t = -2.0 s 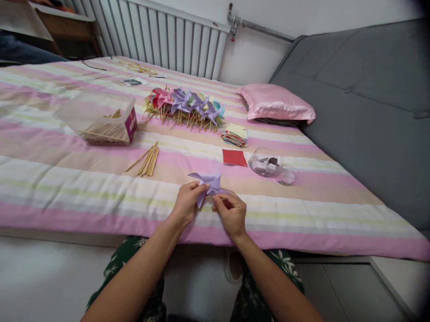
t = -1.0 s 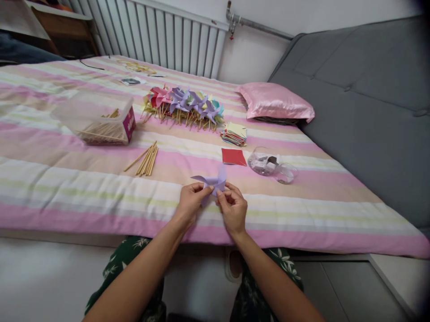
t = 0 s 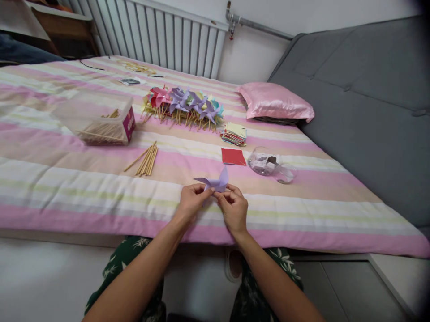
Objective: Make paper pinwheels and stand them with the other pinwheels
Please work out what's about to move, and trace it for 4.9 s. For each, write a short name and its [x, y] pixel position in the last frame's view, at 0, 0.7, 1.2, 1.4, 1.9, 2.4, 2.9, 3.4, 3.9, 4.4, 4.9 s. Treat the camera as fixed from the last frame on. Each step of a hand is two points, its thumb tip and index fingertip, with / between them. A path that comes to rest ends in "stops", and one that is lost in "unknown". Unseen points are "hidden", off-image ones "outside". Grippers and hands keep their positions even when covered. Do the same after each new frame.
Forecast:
right hand: [217, 192]/[216, 197] [258, 179]/[263, 173] [277, 179]/[280, 171] [277, 182]/[279, 179] [277, 185]/[276, 182] [274, 182]/[281, 181] [274, 183]/[275, 182] stops

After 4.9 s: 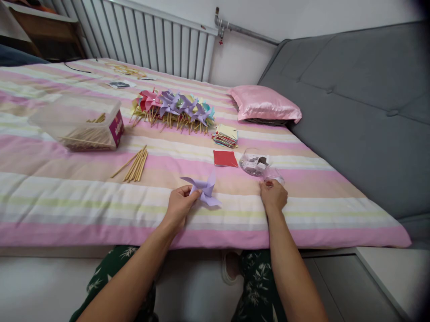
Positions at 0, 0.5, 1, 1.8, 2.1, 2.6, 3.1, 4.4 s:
small metal pin: hidden hidden hidden hidden hidden [269, 183] [229, 186] [228, 193]
right hand: [263, 182]/[265, 182] [263, 181]/[269, 181] [265, 186]/[264, 181] [267, 186]/[263, 183] [268, 185]/[264, 182] [273, 187]/[270, 181] [234, 189]/[230, 185] [231, 193]/[227, 194]

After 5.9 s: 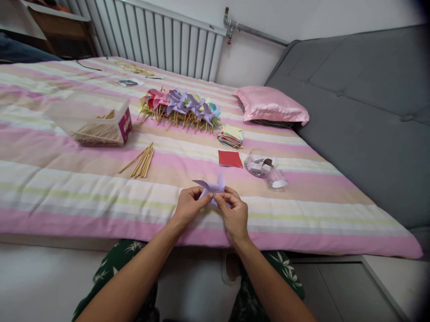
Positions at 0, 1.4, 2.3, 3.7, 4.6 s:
right hand: [216, 196]/[215, 196] [217, 197]/[217, 192] [219, 197]/[227, 185] [217, 198]/[215, 199] [218, 199]/[218, 198]

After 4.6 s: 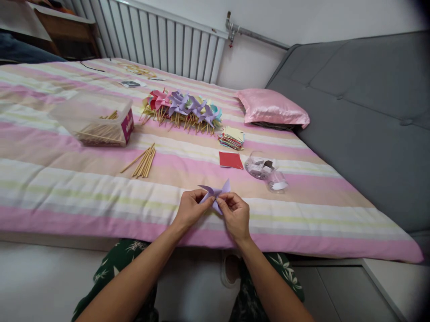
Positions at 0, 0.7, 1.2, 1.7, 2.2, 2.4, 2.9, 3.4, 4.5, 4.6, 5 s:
purple paper pinwheel: [215, 194] [215, 194] [215, 194] [217, 195] [218, 196] [218, 196] [218, 197] [221, 196] [234, 189] stops
left hand: [216, 197]/[209, 205] [216, 198]/[210, 205] [216, 198]/[210, 205] [216, 198]/[211, 204] [216, 199]/[213, 204] [217, 198]/[215, 202] [217, 199]/[215, 201] [219, 204]/[217, 201] [151, 169]/[145, 169] [151, 170]/[145, 169] [143, 168]/[141, 169]
right hand: [219, 199]/[219, 199] [218, 199]/[218, 199] [218, 198]/[219, 199] [218, 198]/[217, 195] [219, 198]/[217, 198] [219, 197]/[218, 196] [220, 198]/[219, 197] [219, 198]/[218, 195] [232, 192]/[235, 193] stops

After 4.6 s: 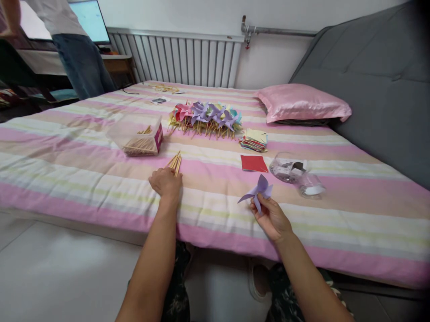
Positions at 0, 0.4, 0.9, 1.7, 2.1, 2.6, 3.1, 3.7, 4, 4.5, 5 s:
purple paper pinwheel: [259, 191] [258, 191] [276, 187] [264, 191] [262, 193] [253, 208] [246, 206] stops
thin wooden stick: [175, 166] [178, 168] [236, 186] [248, 203] [233, 192] [235, 189] [240, 195] stops
left hand: [179, 173]/[174, 173] [173, 172]/[171, 173] [224, 188]/[225, 188] [242, 196]/[236, 196] [236, 188]/[239, 195] [229, 193]/[235, 190] [228, 197]/[234, 193] [231, 199]/[236, 198] stops
right hand: [257, 195]/[260, 195] [258, 194]/[260, 194] [275, 188]/[277, 192] [264, 189]/[264, 191] [265, 193]/[263, 193] [255, 205]/[253, 205] [254, 204]/[249, 202] stops

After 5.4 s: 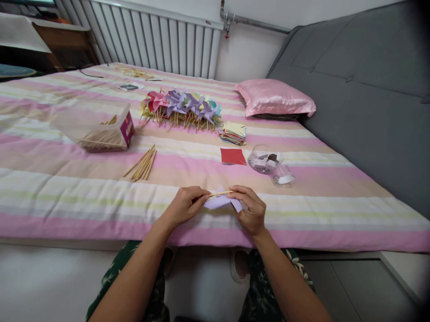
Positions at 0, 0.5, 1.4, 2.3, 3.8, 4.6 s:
purple paper pinwheel: [223, 201] [223, 202] [224, 204] [226, 196] [224, 163] [222, 165]
thin wooden stick: [217, 194] [217, 195] [218, 196] [213, 199] [218, 183] [216, 188]
left hand: [208, 196]/[214, 197] [209, 197]/[213, 199] [210, 198]/[211, 207] [213, 200]/[216, 206] [220, 193]/[216, 196] [221, 193]/[216, 196]
right hand: [232, 200]/[227, 196] [232, 199]/[227, 197] [233, 201]/[229, 197] [235, 193]/[236, 188] [242, 184]/[243, 168] [222, 199]/[225, 176]

